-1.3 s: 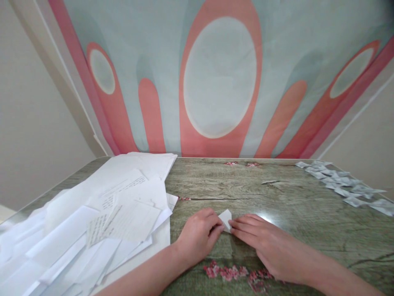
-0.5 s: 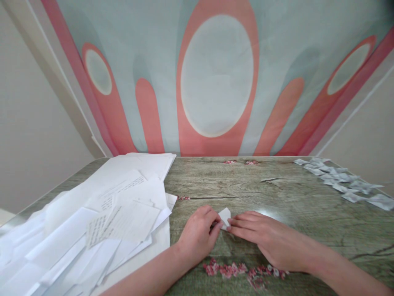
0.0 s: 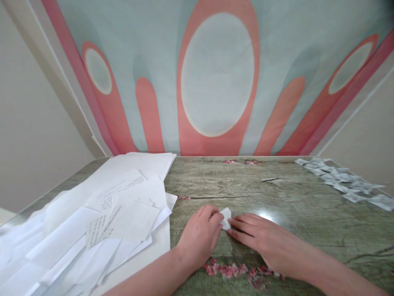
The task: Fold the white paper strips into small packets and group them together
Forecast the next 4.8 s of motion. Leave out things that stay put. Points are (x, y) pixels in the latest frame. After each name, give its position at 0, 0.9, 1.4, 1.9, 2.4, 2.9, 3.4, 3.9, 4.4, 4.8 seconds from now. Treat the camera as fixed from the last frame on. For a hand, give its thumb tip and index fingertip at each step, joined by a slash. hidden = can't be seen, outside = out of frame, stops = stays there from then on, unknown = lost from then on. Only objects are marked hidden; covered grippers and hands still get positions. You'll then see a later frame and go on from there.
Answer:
left hand: (218, 226)/(224, 221) (229, 251)/(226, 228) (228, 252)/(227, 229) unknown
right hand: (251, 243)/(227, 233) (255, 245)/(228, 234) (258, 248)/(228, 234) (256, 247)/(228, 234) (256, 246)/(228, 233) (247, 242)/(227, 231) (242, 243)/(229, 232) (242, 243)/(229, 232) (238, 228)/(231, 227) (229, 219)/(231, 222)

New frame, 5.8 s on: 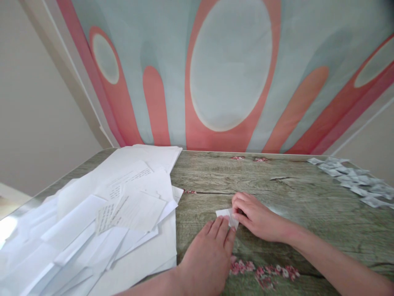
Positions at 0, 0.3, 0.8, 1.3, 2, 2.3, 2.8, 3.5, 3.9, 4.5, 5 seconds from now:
left hand: (239, 257)/(236, 231) (238, 259)/(235, 231) (239, 257)/(237, 229) (241, 257)/(238, 231) (247, 260)/(236, 226) (254, 268)/(237, 226) (252, 268)/(236, 228) (250, 266)/(238, 226) (243, 253)/(238, 226) (227, 246)/(235, 221) (219, 227)/(233, 221)
right hand: (236, 214)/(238, 219) (235, 214)/(238, 218) (235, 214)/(237, 218) (235, 215)/(236, 218) (234, 215)/(233, 216) (236, 217)/(233, 214) (240, 213)/(240, 196) (249, 220)/(238, 219) (251, 235)/(236, 226) (251, 246)/(234, 231) (248, 246)/(234, 231)

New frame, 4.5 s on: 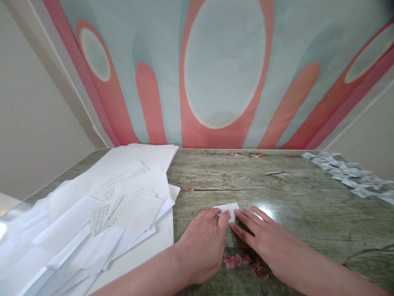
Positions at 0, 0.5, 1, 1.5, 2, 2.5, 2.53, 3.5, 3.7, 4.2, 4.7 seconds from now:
left hand: (223, 240)/(231, 216) (216, 222)/(230, 216) (214, 223)/(229, 213) (223, 258)/(233, 221) (219, 254)/(228, 221) (218, 219)/(219, 204) (218, 217)/(218, 203) (221, 205)/(217, 200) (221, 206)/(217, 200) (221, 206)/(218, 200) (223, 206)/(222, 203)
right hand: (247, 239)/(231, 225) (245, 239)/(231, 225) (242, 237)/(231, 225) (244, 237)/(231, 225) (244, 236)/(231, 225) (244, 233)/(230, 222) (244, 232)/(230, 220) (236, 214)/(231, 217) (234, 211)/(234, 214) (236, 208)/(230, 200) (234, 209)/(231, 205)

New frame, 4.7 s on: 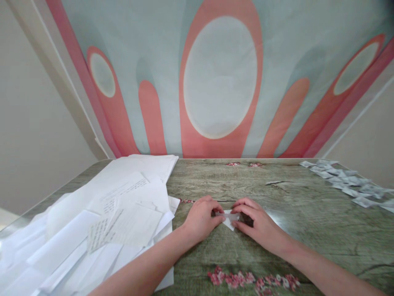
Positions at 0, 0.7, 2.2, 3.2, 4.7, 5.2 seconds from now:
left hand: (224, 219)/(223, 216) (226, 220)/(228, 223) (227, 237)/(220, 225) (221, 216)/(217, 210) (224, 231)/(218, 219) (222, 220)/(221, 219)
right hand: (236, 222)/(232, 217) (235, 223)/(230, 219) (242, 224)/(235, 218) (241, 222)/(236, 218) (240, 220)/(234, 205) (244, 221)/(236, 208)

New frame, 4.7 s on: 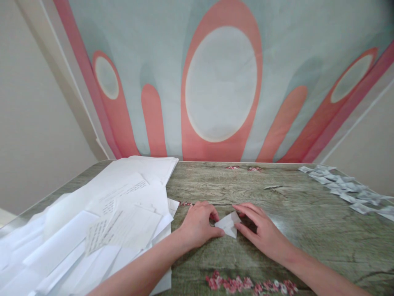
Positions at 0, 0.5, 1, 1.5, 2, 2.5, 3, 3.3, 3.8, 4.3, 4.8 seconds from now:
left hand: (223, 235)/(217, 223) (221, 224)/(220, 222) (222, 223)/(221, 226) (226, 229)/(223, 229) (228, 229)/(228, 230) (224, 221)/(222, 223) (225, 221)/(221, 221) (224, 222)/(221, 220) (224, 222)/(221, 217) (232, 232)/(231, 229) (227, 232)/(230, 224)
right hand: (239, 224)/(233, 209) (243, 225)/(235, 212) (241, 224)/(235, 226) (241, 226)/(235, 227) (240, 228)/(235, 229) (239, 221)/(239, 227) (240, 222)/(241, 227) (239, 222)/(241, 226) (240, 221)/(240, 224) (238, 222)/(239, 220) (247, 228)/(233, 222)

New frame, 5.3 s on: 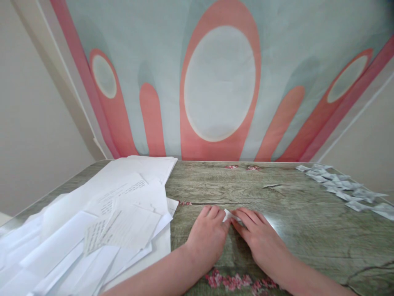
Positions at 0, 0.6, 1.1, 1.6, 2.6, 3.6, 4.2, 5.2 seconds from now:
left hand: (227, 230)/(229, 223) (227, 231)/(230, 223) (226, 233)/(227, 225) (222, 240)/(219, 233) (220, 228)/(221, 229) unknown
right hand: (240, 228)/(232, 222) (247, 225)/(237, 222) (242, 226)/(232, 221) (241, 226)/(233, 220) outside/(140, 287) (225, 227)/(213, 216) (234, 218)/(235, 219) (241, 213)/(240, 212)

